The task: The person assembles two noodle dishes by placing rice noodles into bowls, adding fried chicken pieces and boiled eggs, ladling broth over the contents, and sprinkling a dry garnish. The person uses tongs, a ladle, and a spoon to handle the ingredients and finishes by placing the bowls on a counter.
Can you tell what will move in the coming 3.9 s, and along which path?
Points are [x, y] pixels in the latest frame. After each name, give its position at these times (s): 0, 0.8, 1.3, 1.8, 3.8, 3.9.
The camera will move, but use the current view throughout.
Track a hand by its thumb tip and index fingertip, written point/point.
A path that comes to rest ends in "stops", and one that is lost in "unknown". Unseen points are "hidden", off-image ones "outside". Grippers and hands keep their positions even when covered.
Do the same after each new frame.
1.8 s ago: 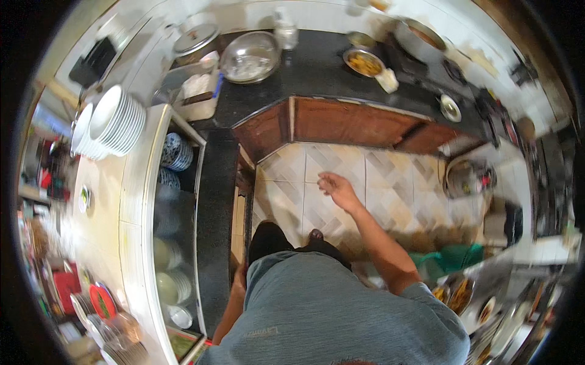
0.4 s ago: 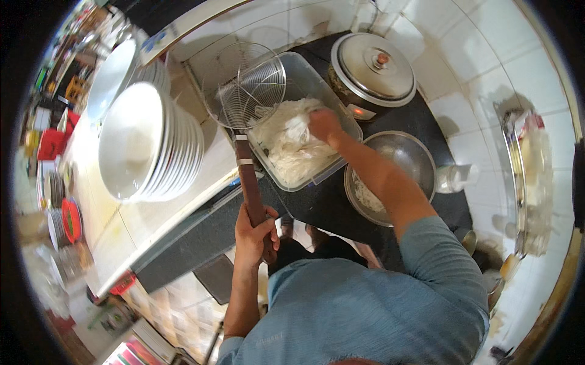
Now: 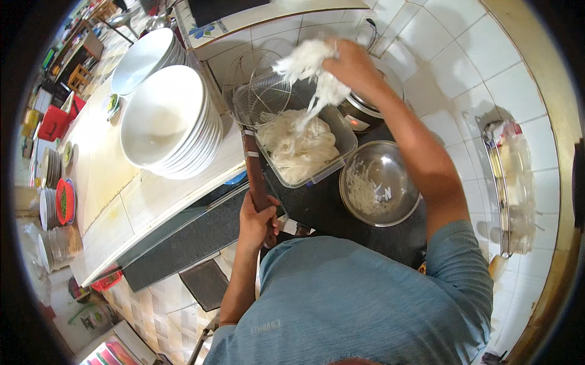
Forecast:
wire skimmer with wooden handle: [249, 135] [279, 157] [257, 139] [259, 139] [294, 159] [294, 158]
round metal cooker lid: [384, 80] [384, 80] [384, 80] [384, 80] [384, 80] [369, 83]
portion of white rice noodles: [311, 71] [295, 114] [268, 101] [268, 102] [299, 128] [302, 126]
left hand: [274, 208]/[266, 196] [269, 229]/[273, 207] [264, 219]/[262, 198] [263, 206]/[263, 191] [271, 242]/[270, 222] [275, 242]/[273, 221]
right hand: [324, 63]/[324, 44] [335, 94]/[336, 78] [316, 140]/[315, 136] [362, 25]/[354, 8] [346, 61]/[341, 50] [356, 63]/[353, 55]

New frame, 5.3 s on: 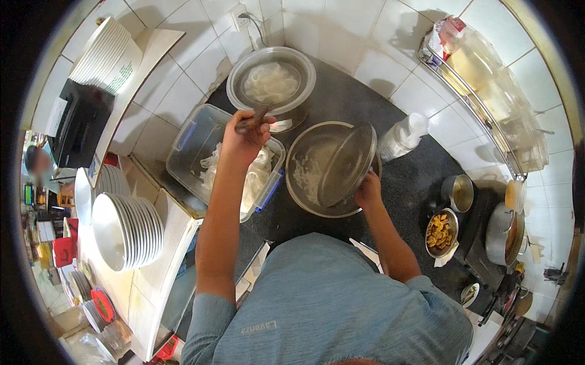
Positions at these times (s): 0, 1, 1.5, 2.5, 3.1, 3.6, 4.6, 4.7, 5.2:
wire skimmer with wooden handle: [265, 105] [264, 104] [233, 42] [280, 164] [223, 179] [215, 173] [211, 170] stops
round metal cooker lid: [347, 165] [326, 153] [329, 150] [351, 157] [267, 80] [267, 88] stops
small blue patterned bowl: hidden hidden hidden hidden hidden [205, 231] [212, 235] [207, 244] [269, 242]
portion of white rice noodles: [271, 83] [266, 76] [241, 15] [324, 165] [324, 165] [324, 165] [322, 160] [323, 163] [342, 141]
left hand: [248, 113]/[264, 114] [261, 146]/[267, 139] [232, 105]/[244, 95] [268, 241]/[257, 210] [259, 213]/[267, 205] [235, 208]/[246, 201] [200, 243]/[198, 239] [205, 256]/[202, 251] [260, 252]/[252, 234]
right hand: [359, 169]/[353, 162] [337, 156]/[334, 151] [339, 152]/[335, 147] [362, 158]/[359, 156] [271, 69]/[275, 66] [299, 105]/[296, 88] [331, 172]/[331, 162] [334, 164]/[335, 155] [367, 109]/[364, 88]

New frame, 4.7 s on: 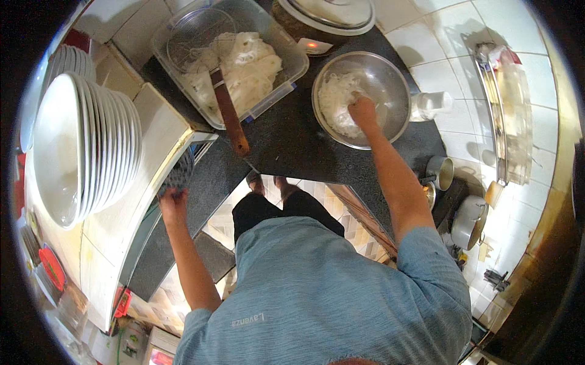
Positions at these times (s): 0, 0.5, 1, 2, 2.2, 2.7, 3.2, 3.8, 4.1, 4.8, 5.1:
small blue patterned bowl: [178, 173] [286, 177] [361, 92] [319, 147] [305, 148] [295, 144] [301, 147] stops
large white bowl: [58, 151] [58, 151] [58, 151] [58, 151] [58, 151] [58, 151] [58, 151] [58, 151] [60, 145] [26, 168] hidden
portion of white rice noodles: [341, 102] [421, 91] [476, 77] [315, 144] [301, 147] [291, 142] stops
left hand: [172, 189]/[168, 183] [265, 188]/[252, 165] [343, 93]/[321, 68] [301, 162]/[288, 140] [290, 165]/[277, 143] [284, 158]/[274, 140] [260, 180]/[254, 165] [26, 191]/[26, 174] [50, 162]/[57, 170] unknown
right hand: [351, 107]/[352, 98] [452, 76]/[454, 58] [512, 62]/[515, 41] [344, 132]/[337, 120] [334, 142]/[329, 132] [305, 137]/[303, 130] [314, 132]/[315, 126] [338, 135]/[333, 128] [380, 131]/[375, 123] [524, 87]/[531, 71] [358, 105]/[357, 88]

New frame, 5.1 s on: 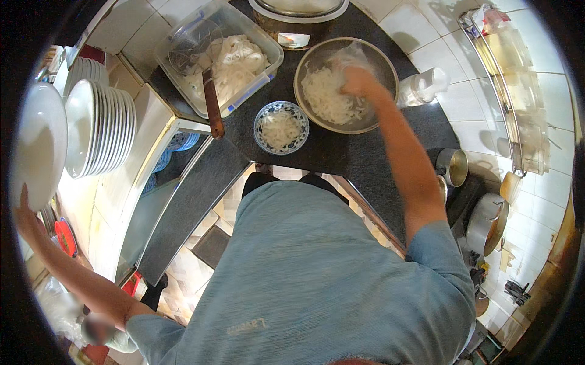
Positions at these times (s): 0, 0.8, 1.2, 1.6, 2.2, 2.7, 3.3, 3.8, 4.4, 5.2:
large white bowl: [38, 146] [275, 103] [307, 90] [323, 96] [284, 99] [310, 90] [330, 98] [324, 100] [326, 103] [302, 131]
portion of white rice noodles: [331, 94] [352, 82] [427, 46] [345, 84] [288, 101] [315, 93] [335, 99] [327, 101] [329, 104] [303, 129]
right hand: [342, 91]/[342, 75] [376, 63]/[373, 49] [462, 8]/outside [363, 69]/[355, 47] [338, 102]/[339, 99] [412, 38]/[412, 26] [363, 87]/[364, 65] [383, 68]/[387, 71] [374, 66]/[379, 66] [311, 118]/[311, 94]

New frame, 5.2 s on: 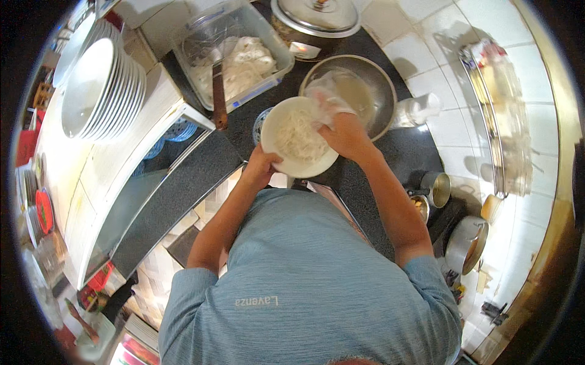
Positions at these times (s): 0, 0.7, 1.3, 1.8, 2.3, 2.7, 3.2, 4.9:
large white bowl: [300, 137] [232, 173] [239, 185] [242, 211] [234, 225] [231, 216] [229, 218] [218, 246]
portion of white rice noodles: [302, 135] [233, 170] [240, 184] [243, 210] [234, 224] [231, 216] [228, 219] [218, 246]
left hand: [280, 159]/[277, 135] [222, 198]/[218, 179] [240, 214]/[229, 197] [249, 238]/[233, 224] [244, 249]/[228, 237] [240, 243]/[222, 229] [239, 246]/[220, 231] [234, 271]/[217, 260]
right hand: [315, 123]/[317, 101] [286, 134]/[289, 133] [312, 105]/[312, 93] [303, 101]/[304, 89] [302, 97]/[300, 85] [324, 77]/[322, 61] unknown

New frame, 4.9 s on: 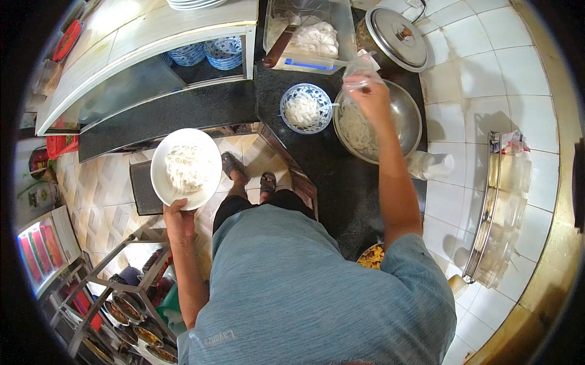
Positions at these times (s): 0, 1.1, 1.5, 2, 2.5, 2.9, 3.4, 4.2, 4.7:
large white bowl: [186, 169] [178, 176] [175, 183] [173, 192] [175, 229] [163, 291] [182, 342] [173, 343] [122, 287]
portion of white rice noodles: [186, 168] [177, 176] [175, 182] [172, 193] [174, 227] [160, 287] [181, 341] [171, 341] [123, 282]
left hand: [184, 201]/[175, 183] [177, 208]/[167, 191] [176, 213]/[165, 196] [176, 225]/[166, 206] [188, 261]/[175, 242] [180, 310]/[168, 293] [198, 351]/[190, 344] [187, 356]/[182, 346] [126, 314]/[128, 296]
right hand: [347, 92]/[347, 83] [335, 89]/[334, 83] [369, 92]/[372, 91] [396, 122]/[403, 118] [325, 141]/[324, 133] [242, 199]/[235, 193] [196, 292]/[190, 288] [188, 303]/[181, 298] [253, 278]/[254, 270]

